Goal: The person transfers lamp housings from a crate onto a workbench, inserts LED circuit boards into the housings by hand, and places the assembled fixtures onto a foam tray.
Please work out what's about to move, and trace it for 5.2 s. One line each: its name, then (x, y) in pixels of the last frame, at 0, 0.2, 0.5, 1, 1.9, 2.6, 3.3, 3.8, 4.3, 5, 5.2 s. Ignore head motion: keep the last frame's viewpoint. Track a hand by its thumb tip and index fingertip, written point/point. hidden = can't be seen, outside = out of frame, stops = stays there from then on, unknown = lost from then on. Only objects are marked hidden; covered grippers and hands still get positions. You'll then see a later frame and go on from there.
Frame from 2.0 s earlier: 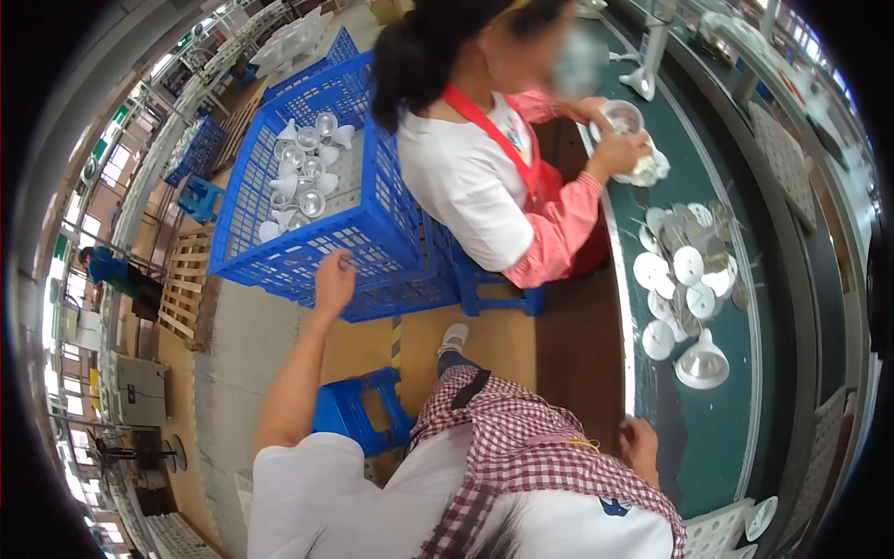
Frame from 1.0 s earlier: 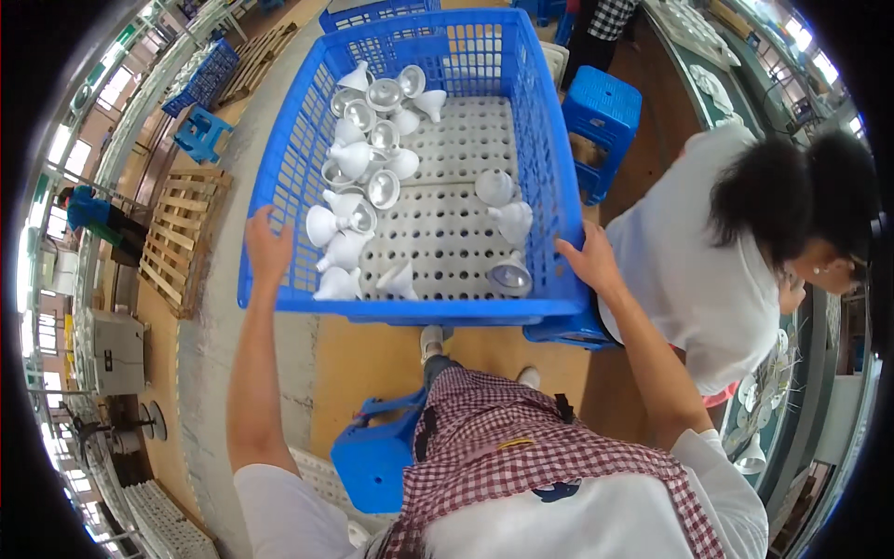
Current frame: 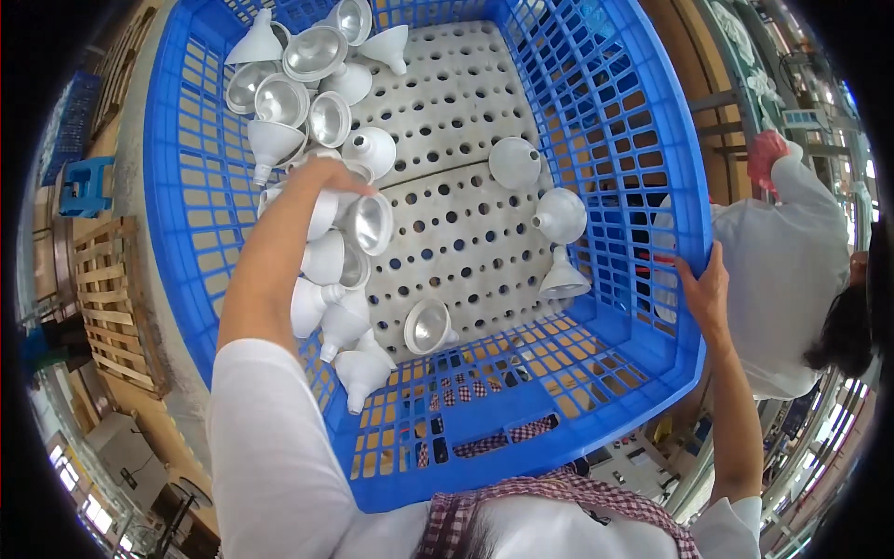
bunch of white lamp housings: hidden hidden hidden (319, 256) (301, 243) (325, 268) (322, 257) (312, 238) (545, 333) (734, 413) (738, 420)
bunch of white lamp housings: hidden hidden hidden (395, 234) (529, 266) (527, 240) (511, 251) (644, 420) (665, 478) (701, 471) (709, 459)
left hand: (358, 198)/(335, 177) (388, 256)/(375, 224) (356, 199)/(333, 169) (344, 259)/(328, 227) (316, 244)/(311, 231) (333, 267)/(333, 250) (322, 244)/(324, 238) (312, 266)/(327, 225) (602, 455)/(625, 418) (746, 442)/(750, 439) (759, 432)/(757, 434)
right hand: (682, 256)/(700, 250) (683, 257)/(701, 251) (682, 256)/(699, 246) (469, 242)/(429, 210) (525, 258)/(520, 233) (530, 235)/(547, 217) (522, 237)/(532, 224) (668, 441)/(670, 415) (681, 495)/(684, 483) (717, 479)/(717, 474) (724, 463)/(723, 461)

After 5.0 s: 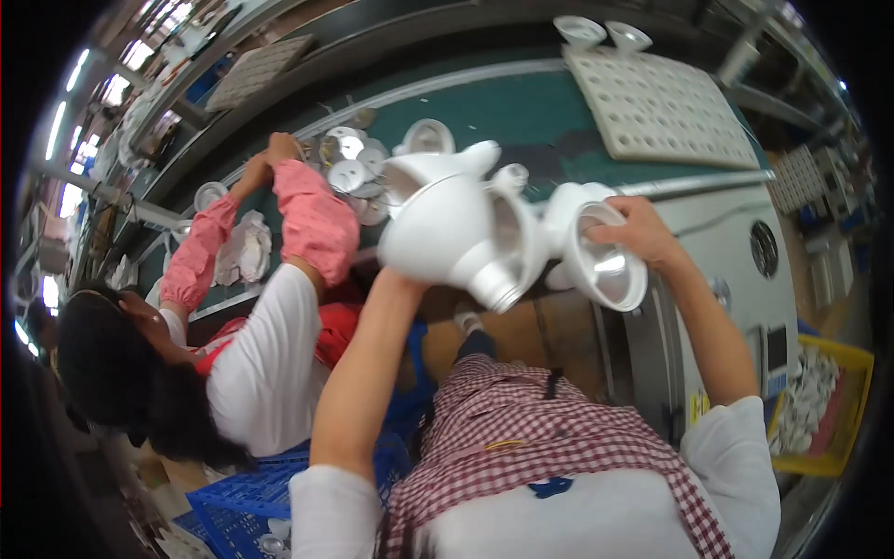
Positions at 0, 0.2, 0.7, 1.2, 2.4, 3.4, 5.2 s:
bunch of white lamp housings: (458, 226) (496, 155) (495, 174) (449, 182) (449, 182) hidden hidden
bunch of white lamp housings: (594, 245) (591, 179) (539, 148) (517, 162) (517, 162) hidden hidden
white conical lamp housing: hidden hidden (465, 103) (461, 88) (461, 88) (461, 88) (461, 80)
round LED board with wires: hidden hidden hidden (326, 168) (494, 5) (510, 50) (560, 31)
left hand: (474, 229)/(477, 198) (487, 119)/(502, 107) (457, 120)/(457, 123) (328, 172)/(323, 176) (429, 30)/(430, 32) (505, 54)/(499, 59) (452, 107)/(456, 104)
right hand: (592, 238)/(589, 224) (584, 165)/(587, 155) (527, 129)/(514, 109) (509, 123)/(489, 103) (498, 18)/outside (532, 67)/(492, 41) (559, 43)/(556, 21)

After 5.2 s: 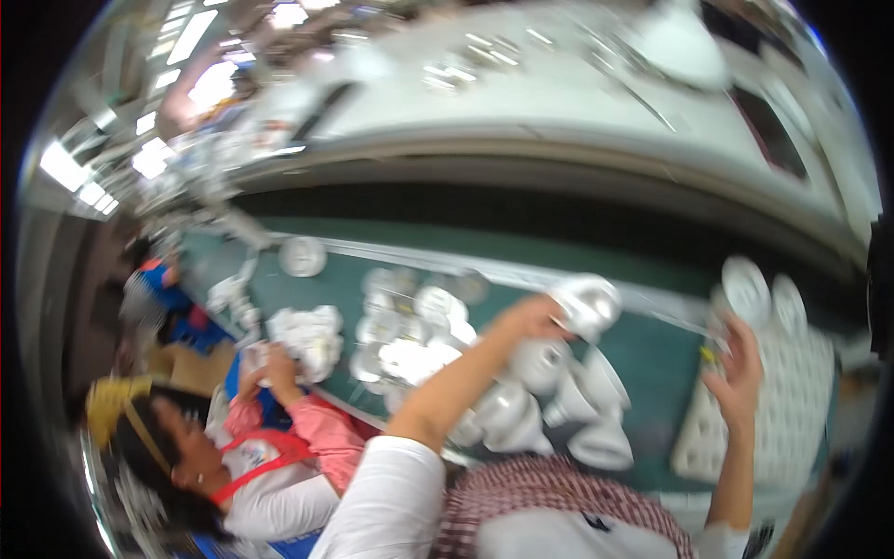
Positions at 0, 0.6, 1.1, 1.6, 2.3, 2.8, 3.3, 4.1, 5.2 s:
white conical lamp housing: (585, 307) (590, 383) (589, 358) (605, 376) (601, 377) (598, 378) (609, 452) (586, 484) (588, 474)
round LED board with wires: (718, 347) (644, 320) (658, 333) (616, 340) (609, 337) (592, 358) (605, 443) (576, 476) (582, 463)
left hand: (565, 316)/(572, 305) (540, 347)/(593, 341) (503, 301)/(567, 294) (522, 309)/(586, 301) unknown
right hand: (703, 375)/(726, 315) (632, 367)/(670, 276) (660, 381)/(666, 308) (625, 377)/(618, 323) (619, 373)/(607, 320) (616, 367)/(616, 314) (619, 424)/(622, 403) (596, 477)/(600, 469) (602, 466)/(606, 456)

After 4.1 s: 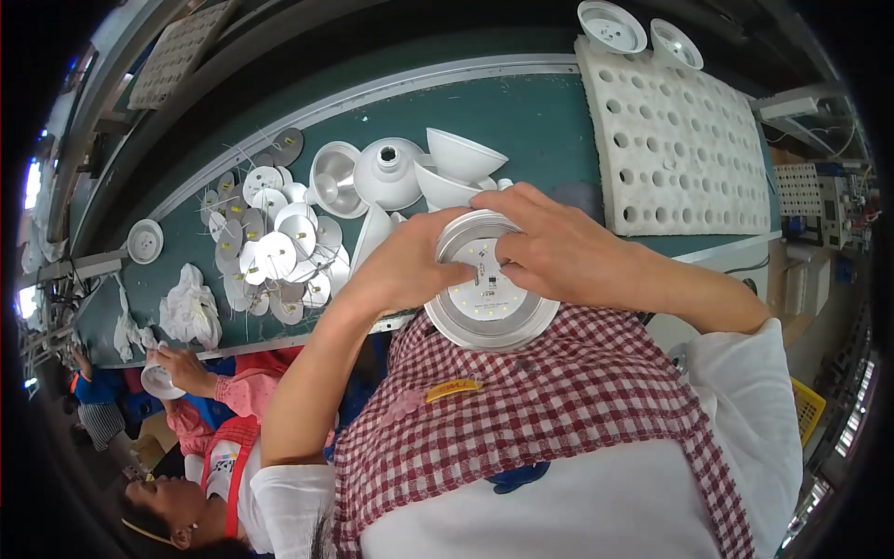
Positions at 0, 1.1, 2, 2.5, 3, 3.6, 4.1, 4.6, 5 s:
white conical lamp housing: (492, 281) (491, 265) (492, 272) (498, 276) (492, 293) (454, 277) (346, 164) (182, 230) (182, 232)
round LED board with wires: (487, 279) (488, 262) (487, 268) hidden hidden hidden hidden (177, 233) (179, 232)
left hand: (472, 276)/(487, 227) (466, 258)/(472, 212) (471, 258)/(478, 218) (407, 171)/(436, 175) (404, 200)/(400, 195) (379, 248)/(393, 223) (306, 204)/(287, 158) (170, 247)/(159, 244) (175, 244)/(154, 247)
right hand: (515, 271)/(514, 259) (515, 255)/(515, 242) (496, 272)/(495, 209) (520, 265)/(508, 239) (517, 265)/(491, 245) (457, 260)/(432, 228) (387, 182)/(335, 118) (489, 155)/(476, 120) (318, 134)/(305, 116)

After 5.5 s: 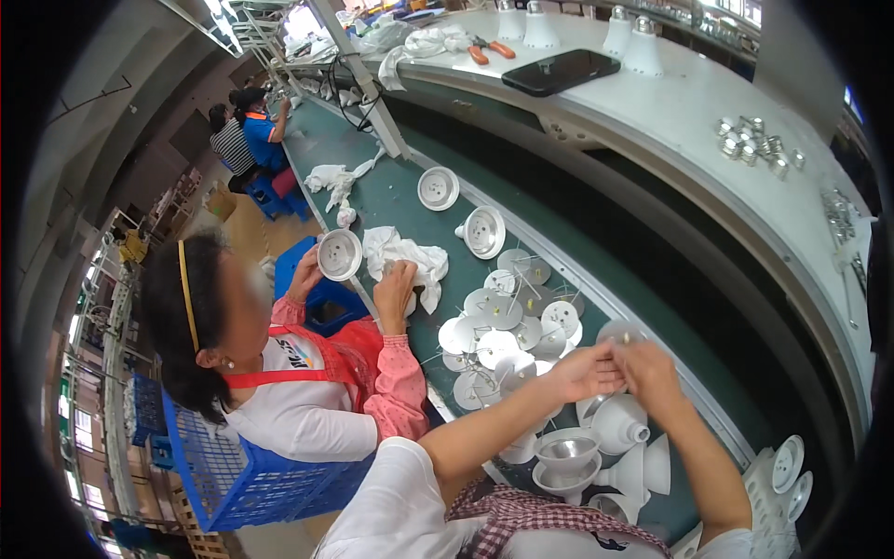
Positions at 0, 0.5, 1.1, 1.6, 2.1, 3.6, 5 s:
white conical lamp housing: (657, 465) (657, 465) (657, 465) (667, 475) (687, 476) (657, 519) (623, 545)
round LED board with wires: (622, 340) (660, 464) (674, 532) (734, 534) (747, 545) (663, 522) (623, 540)
left hand: (614, 343)/(623, 354) (651, 454)/(658, 450) (623, 482)/(638, 484) (647, 475)/(678, 439) (658, 481)/(672, 466) (642, 515)/(663, 498) (627, 532)/(657, 522)
right hand: (624, 364)/(621, 356) (649, 490)/(676, 432) outside/(703, 509) (711, 555)/(759, 519) outside/(764, 537) (668, 536)/(681, 524) (634, 547)/(644, 539)

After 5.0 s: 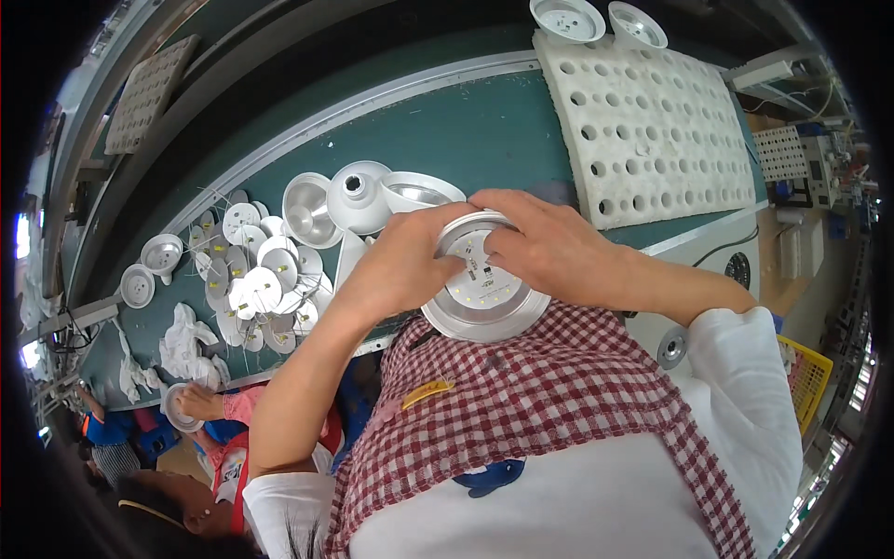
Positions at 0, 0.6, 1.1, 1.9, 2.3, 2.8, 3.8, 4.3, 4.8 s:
white conical lamp housing: (485, 275) (485, 282) (488, 292) (406, 230) (422, 277) (453, 294) (402, 339) (216, 304) (179, 306)
round LED board with wires: (482, 270) (481, 275) (486, 282) (401, 216) hidden hidden hidden hidden (184, 306)
left hand: (461, 265)/(480, 217) (452, 266)/(475, 221) (465, 273)/(479, 229) (386, 260)/(357, 187) (337, 184)/(362, 177) (372, 208)/(376, 204) (332, 259)/(339, 260) (248, 319)/(215, 278) (168, 320)/(158, 303)
right hand: (502, 259)/(499, 242) (502, 268)/(494, 245) (495, 284)/(488, 244) (425, 219)/(419, 176) (460, 252)/(432, 229) (490, 262)/(459, 250) (454, 290)/(413, 284) (271, 270)/(222, 254) (388, 208)/(349, 147)

